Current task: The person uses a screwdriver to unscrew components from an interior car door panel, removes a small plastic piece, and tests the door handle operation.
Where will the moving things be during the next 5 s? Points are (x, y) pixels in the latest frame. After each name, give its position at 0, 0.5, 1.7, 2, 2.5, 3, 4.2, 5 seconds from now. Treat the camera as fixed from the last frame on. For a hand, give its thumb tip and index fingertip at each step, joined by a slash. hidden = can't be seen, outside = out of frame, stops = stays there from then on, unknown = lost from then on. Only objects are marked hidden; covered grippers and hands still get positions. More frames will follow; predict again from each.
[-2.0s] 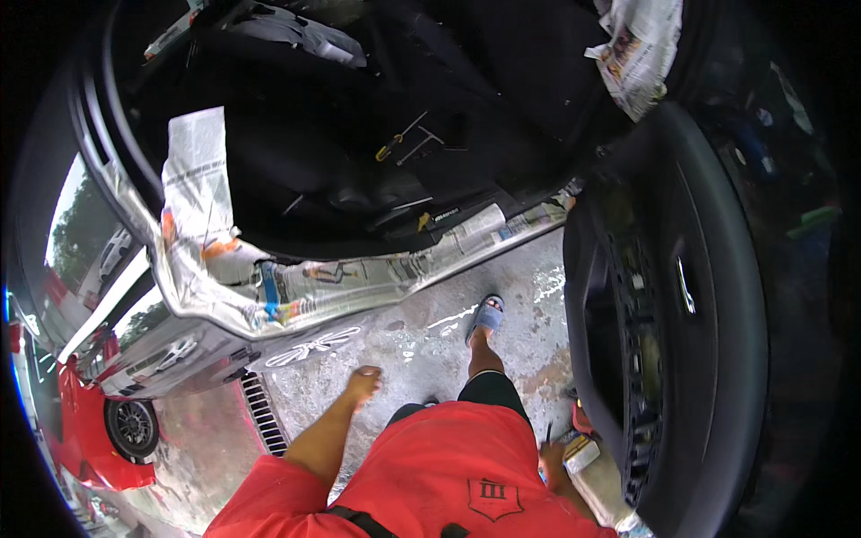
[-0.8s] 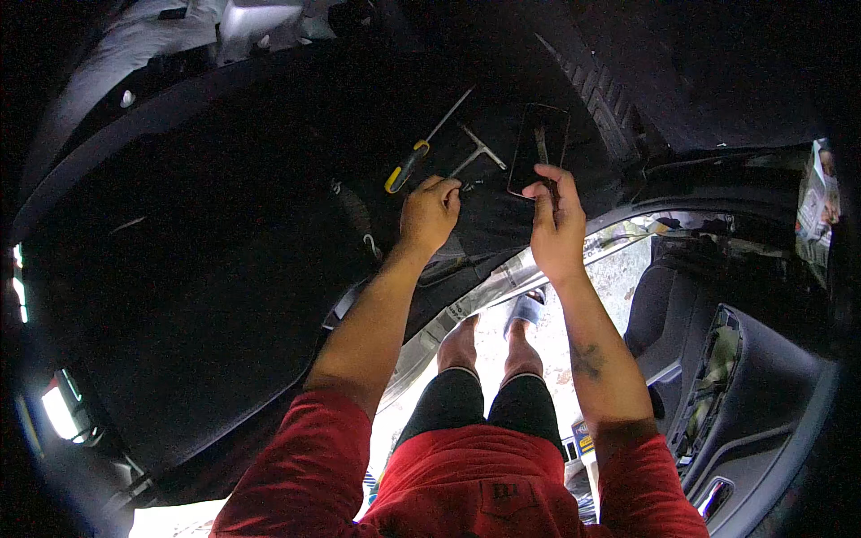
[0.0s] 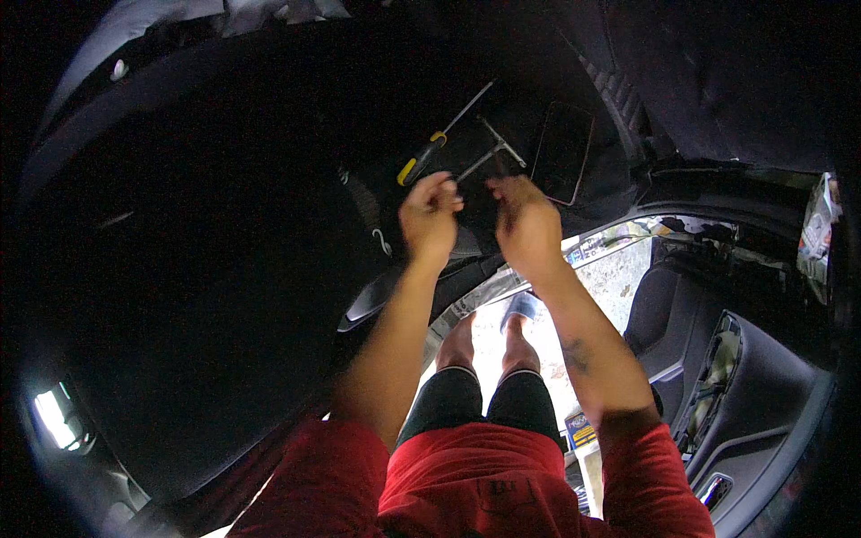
yellow and black screwdriver: (439, 139) (445, 135) (577, 504) (566, 534) (570, 535) (574, 518) (598, 504) (596, 509)
small metal screw: hidden hidden (636, 448) (637, 497) (639, 505) (636, 514) (638, 509) (638, 505)
left hand: (448, 187)/(447, 177) (385, 220)/(396, 213) (645, 443)/(648, 437) (646, 494)/(651, 492) (650, 503)/(643, 503) (645, 517)/(634, 514) (639, 509)/(645, 504) (638, 508)/(645, 503)
right hand: (505, 205)/(493, 183) (410, 167)/(416, 158) (564, 512)/(581, 498) outside/(572, 531) outside/(574, 534) (557, 530)/(564, 523) (584, 515)/(588, 513) (581, 520)/(586, 517)

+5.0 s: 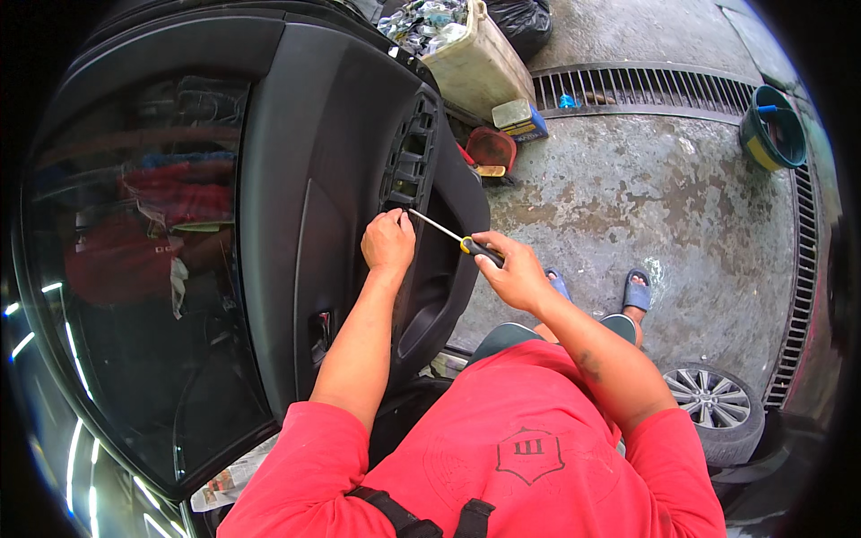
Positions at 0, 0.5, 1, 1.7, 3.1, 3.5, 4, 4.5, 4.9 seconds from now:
yellow and black screwdriver: (465, 243) (471, 246) (474, 245) (477, 233) (457, 232) (447, 231) stops
left hand: (405, 215)/(400, 211) (403, 215)/(399, 210) (406, 217)/(402, 208) (409, 215)/(406, 208) (397, 241)/(390, 232) (390, 241)/(390, 239) (413, 214)/(425, 212) (421, 209)/(435, 210) (420, 205)/(437, 204)
right hand: (481, 257)/(478, 237) (487, 260)/(483, 238) (489, 260)/(485, 238) (498, 251)/(487, 232) (471, 251)/(469, 229) (460, 249)/(461, 227) (471, 253)/(471, 224) (481, 243)/(485, 229) (486, 251)/(485, 233)

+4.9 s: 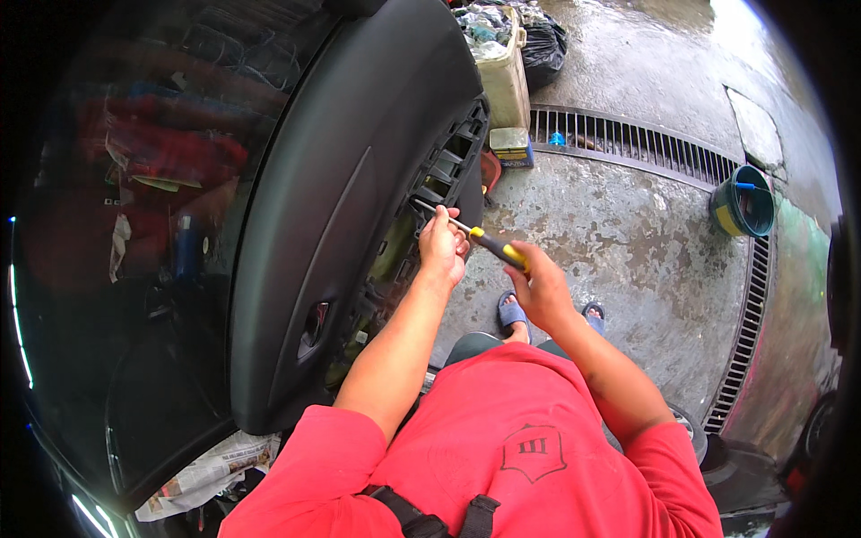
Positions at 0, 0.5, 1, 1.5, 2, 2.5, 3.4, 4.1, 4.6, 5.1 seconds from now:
left hand: (440, 207)/(457, 210) (443, 212)/(459, 216) (438, 214)/(452, 216) (442, 208)/(456, 215) (440, 208)/(453, 213) (438, 213)/(452, 218) (439, 211)/(450, 216) (440, 212)/(449, 217) (438, 237)/(407, 239) (437, 236)/(409, 249)
right hand: (511, 266)/(512, 249) (507, 270)/(521, 256) (515, 255)/(506, 266) (506, 262)/(518, 243) (515, 256)/(505, 262) (501, 253)/(504, 256) (501, 242)/(496, 243) (490, 250)/(489, 240) (506, 255)/(484, 231) (486, 262)/(487, 242)

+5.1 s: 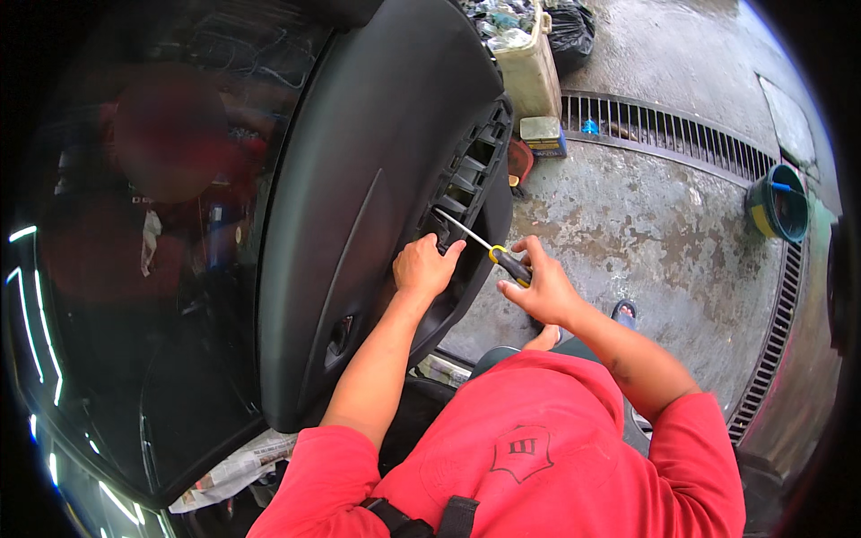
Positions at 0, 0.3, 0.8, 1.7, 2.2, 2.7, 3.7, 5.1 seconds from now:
yellow and black screwdriver: (495, 253) (499, 246) (505, 241) (506, 248) (503, 246) (507, 248) (474, 383) (481, 385)
left hand: (462, 243)/(433, 256) (463, 242)/(437, 255) (464, 243)/(440, 255) (466, 243)/(443, 254) (466, 243)/(445, 250) (453, 254)/(439, 251) (400, 335)/(397, 332) (402, 336)/(399, 330)
right hand: (510, 274)/(513, 252) (515, 269)/(505, 245) (521, 262)/(518, 241) (522, 254)/(513, 239) (514, 263)/(510, 238) (524, 255)/(519, 253) (485, 402)/(486, 375) (491, 403)/(493, 378)

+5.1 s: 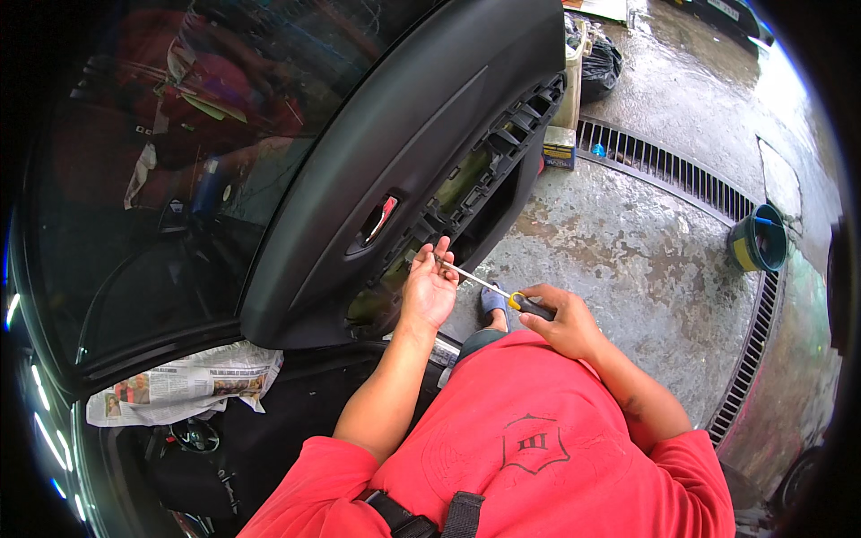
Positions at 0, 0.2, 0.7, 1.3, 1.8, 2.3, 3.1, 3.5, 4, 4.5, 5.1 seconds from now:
yellow and black screwdriver: (515, 300) (513, 300) (490, 299) (655, 389) (628, 371) (636, 255) (612, 249) (594, 237) (599, 245) (627, 242) (570, 264)
small metal screw: (439, 260) (438, 257) hidden hidden hidden hidden hidden hidden hidden hidden (485, 266)
left hand: (427, 253)/(428, 246) (429, 252)/(432, 245) (432, 249)/(432, 250) (455, 316)/(457, 319) (494, 285)/(493, 288) (477, 313)/(479, 319) (558, 323)/(557, 328) (556, 316)/(560, 323) (550, 281)/(553, 282) (555, 274)/(556, 272) (477, 265)/(485, 264)
right hand: (525, 319)/(527, 296) (523, 319)/(525, 297) (500, 324)/(503, 306) (639, 397)/(648, 391) (617, 383)/(627, 377) (644, 262)/(642, 253) (618, 252)/(614, 245) (598, 243)/(595, 237) (603, 249)/(597, 240) (637, 249)/(628, 236) (581, 275)/(572, 251)

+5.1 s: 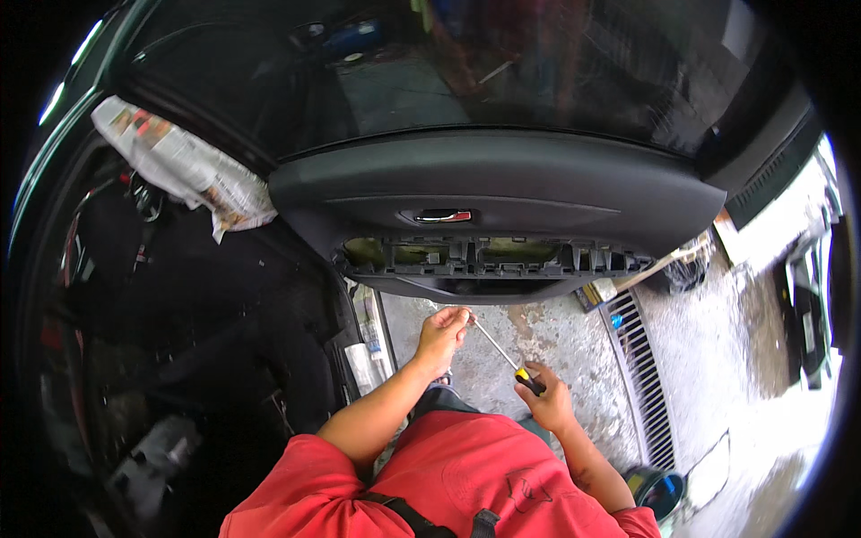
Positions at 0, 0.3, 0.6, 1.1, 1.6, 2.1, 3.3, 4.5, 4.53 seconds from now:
yellow and black screwdriver: (522, 375) (477, 358) (462, 337) (469, 322) (466, 314) (469, 307) (475, 306) stops
small metal screw: (472, 317) (462, 291) (467, 265) (471, 249) (474, 246) (474, 244) hidden hidden hidden
left hand: (468, 312)/(473, 316) (458, 281)/(461, 287) (466, 262)/(464, 262) (456, 272)/(466, 247) (453, 268)/(467, 240) (456, 266)/(467, 234) (478, 267)/(480, 274) (483, 273)/(487, 280) (484, 272)/(488, 280)
right hand: (521, 389)/(532, 369) (473, 380)/(484, 371) (454, 356)/(462, 349) (463, 340)/(466, 334) (460, 329)/(464, 322) (463, 321)/(470, 315) (472, 343)/(475, 339) (489, 339)/(479, 337) (489, 339)/(476, 336)

